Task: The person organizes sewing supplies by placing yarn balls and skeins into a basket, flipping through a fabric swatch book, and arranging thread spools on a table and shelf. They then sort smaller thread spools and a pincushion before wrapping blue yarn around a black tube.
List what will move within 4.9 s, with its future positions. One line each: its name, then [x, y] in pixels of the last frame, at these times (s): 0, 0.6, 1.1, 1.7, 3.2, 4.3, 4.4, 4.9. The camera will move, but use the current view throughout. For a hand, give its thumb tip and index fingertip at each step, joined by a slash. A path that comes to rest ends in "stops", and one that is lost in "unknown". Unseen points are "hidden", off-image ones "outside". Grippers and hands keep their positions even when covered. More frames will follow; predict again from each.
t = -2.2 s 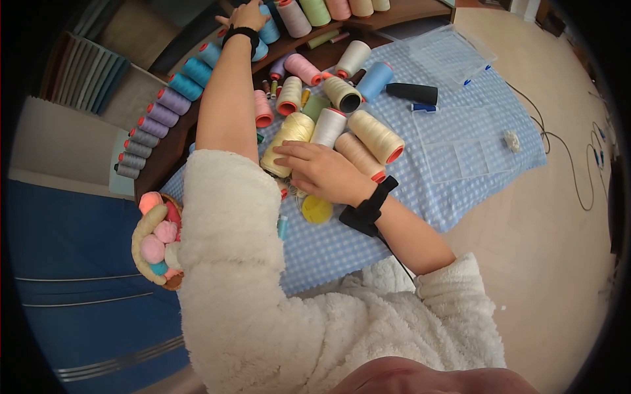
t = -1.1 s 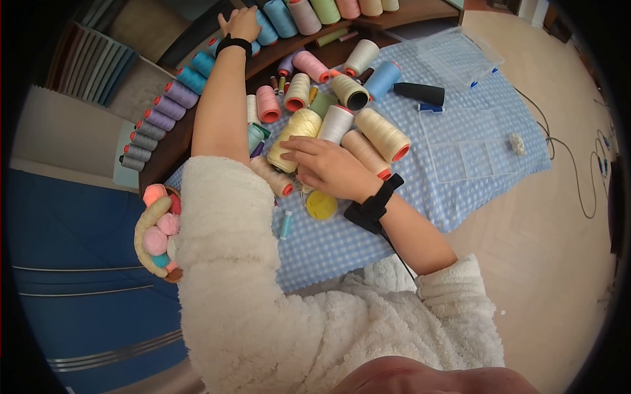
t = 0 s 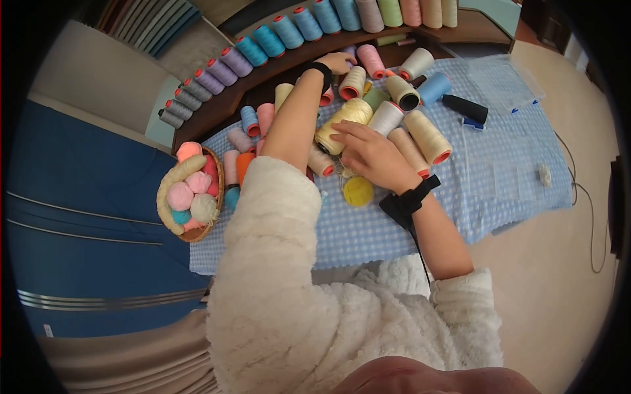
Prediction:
lavender thread cone: [346, 55] [328, 59] [239, 62] hidden [232, 56] [260, 53] [262, 46] [269, 50]
turquoise thread cone: [268, 40] [268, 40] [268, 40] [268, 40] [281, 37] [276, 36] stops
left hand: [351, 72]/[355, 63] [319, 57]/[311, 47] [237, 62]/[227, 55] [270, 38]/[261, 17] [291, 28]/[277, 14] [255, 46]/[239, 40] [261, 39]/[244, 33] [270, 35]/[255, 32]

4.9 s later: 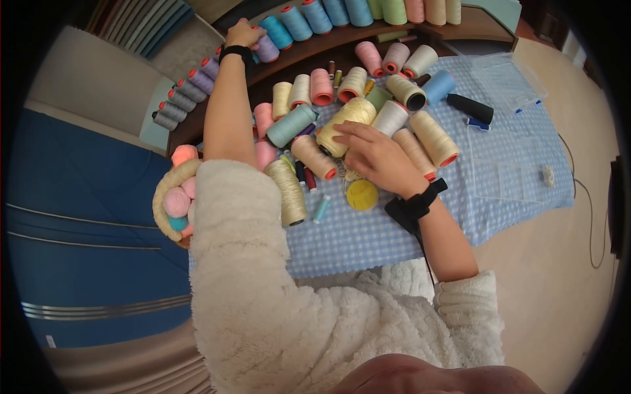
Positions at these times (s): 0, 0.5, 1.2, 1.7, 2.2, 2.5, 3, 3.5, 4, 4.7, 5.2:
lavender thread cone: [265, 47] [240, 66] [237, 65] [235, 63] [235, 63] [235, 63] [235, 63] [235, 63] [237, 68] [253, 55] [249, 52]
turquoise thread cone: [242, 51] [242, 51] [262, 49] [255, 46] [264, 40] [264, 40] [263, 39] [272, 33] [272, 35] [272, 35] [267, 40]
left hand: [267, 32]/[251, 29] [241, 54]/[225, 46] [263, 40]/[247, 27] [290, 45]/[268, 40] [306, 37]/[281, 35] [285, 45]/[263, 41] [272, 36]/[250, 42] [284, 43]/[264, 38] [238, 62]/[222, 49] [253, 32]/[248, 15] [265, 32]/[255, 19]

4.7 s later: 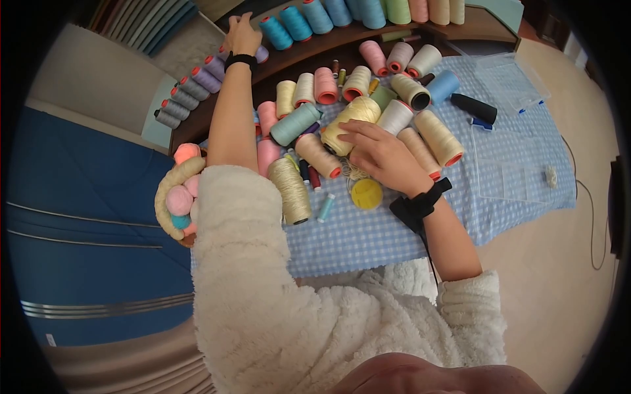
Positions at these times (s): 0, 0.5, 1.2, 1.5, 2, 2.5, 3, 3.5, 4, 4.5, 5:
salmon pink thread cone: [325, 86] [325, 86] [325, 86] [325, 86] [330, 96] [332, 85] [306, 59] [335, 89] stops
sage blue-green thread cone: [295, 123] [295, 123] [295, 123] [295, 123] [295, 123] [295, 123] [295, 123] [299, 129] [305, 122] [318, 123] [333, 124]
cornflower blue thread cone: [442, 86] [442, 86] [442, 86] [442, 86] [442, 86] [442, 86] [442, 86] [442, 86] [442, 86] [442, 86] [456, 63]
left hand: [257, 30]/[252, 13] [269, 30]/[258, 17] [288, 19]/[277, 7] [287, 20]/[279, 2] [344, 82]/[323, 68] [339, 90]/[320, 77] [310, 57]/[301, 45] [314, 118]/[311, 93] [309, 123]/[302, 103] [433, 96]/[427, 78] [453, 73]/[441, 45]

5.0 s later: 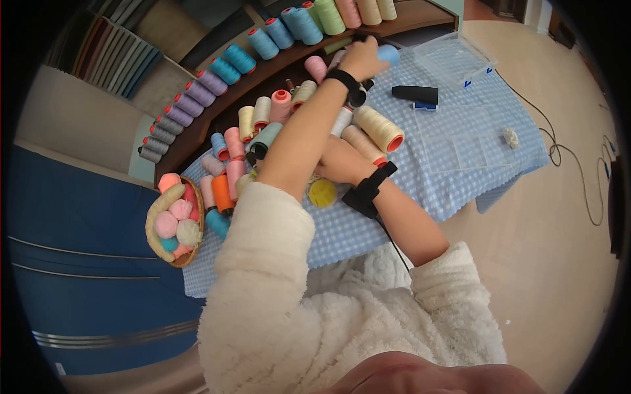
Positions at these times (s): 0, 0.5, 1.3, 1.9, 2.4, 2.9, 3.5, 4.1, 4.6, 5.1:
light blue thread cone: [263, 43] [263, 43] [280, 33] [287, 27] [272, 38] stops
light blue thread cone: [279, 33] [279, 33] [293, 23] [290, 25] stops
large dusty blue thread cone: [308, 26] [308, 26] [308, 26] [308, 26] [308, 26] [308, 26] [308, 26] [313, 30] [381, 61] [394, 75]
cornflower blue thread cone: [386, 56] [253, 63] [269, 46] [277, 41] [258, 47] stops
light green thread cone: [329, 17] [329, 17] [329, 17] [347, 39] [409, 69] stops
pale green thread cone: [313, 13] [313, 13] [313, 13] [313, 13] [313, 13] [313, 13] [313, 13] [313, 13] [313, 13] [327, 12]
left hand: [386, 67]/[371, 44] [259, 56]/[241, 45] [281, 47]/[269, 50] [289, 43]/[278, 46] [266, 50]/[246, 53] [266, 58]/[265, 62] [276, 44]/[271, 38] [315, 26]/[302, 10] [385, 63]/[374, 40] [352, 21]/[339, 12]

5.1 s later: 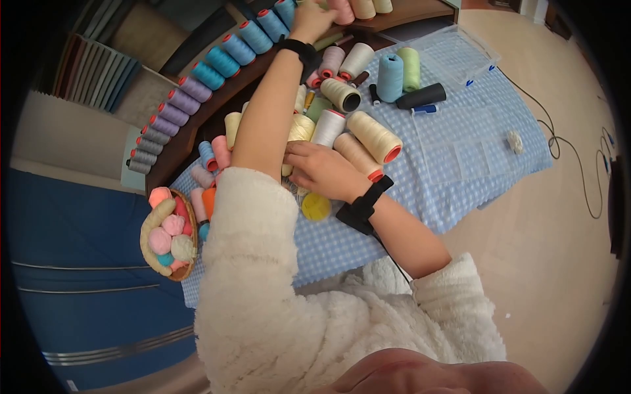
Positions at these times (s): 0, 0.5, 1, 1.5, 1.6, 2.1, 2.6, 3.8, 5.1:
large dusty blue thread cone: [390, 77] [390, 77] [390, 77] [390, 68] [372, 36] [317, 11] [311, 6] stops
pale grayish-pink thread cone: [331, 62] [331, 62] [331, 62] [331, 62] [331, 62] [331, 62] [331, 62] [318, 48] [351, 99]
pale green thread cone: [317, 10] [320, 6] [332, 7] stops
left hand: [342, 16]/[328, 6] [327, 14]/[320, 15] [328, 13]/[328, 13] [397, 73]/[391, 50] [376, 39]/[365, 26] [318, 10]/outside [337, 29]/[321, 20] [314, 38]/[298, 41] [286, 106]/[286, 85]

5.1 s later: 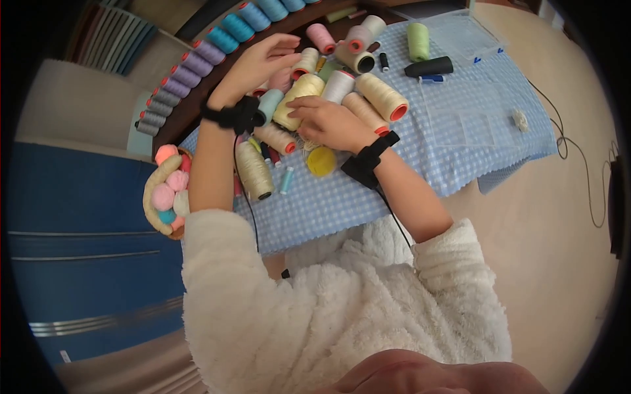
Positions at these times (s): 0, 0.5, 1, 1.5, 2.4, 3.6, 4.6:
small light blue thread cone: [217, 116] [217, 116] [217, 116] [217, 116] [209, 108] outside outside
left hand: [298, 60]/[299, 43] [225, 161]/[225, 149] [259, 170]/[250, 159] [264, 168]/[255, 154] [262, 173]/[256, 161] [264, 175]/[259, 158] [263, 176]/[261, 158]
right hand: [304, 130]/[293, 115] [298, 132]/[287, 118] [285, 139]/[278, 118] [207, 149]/[199, 136] [213, 115]/[215, 97] outside outside

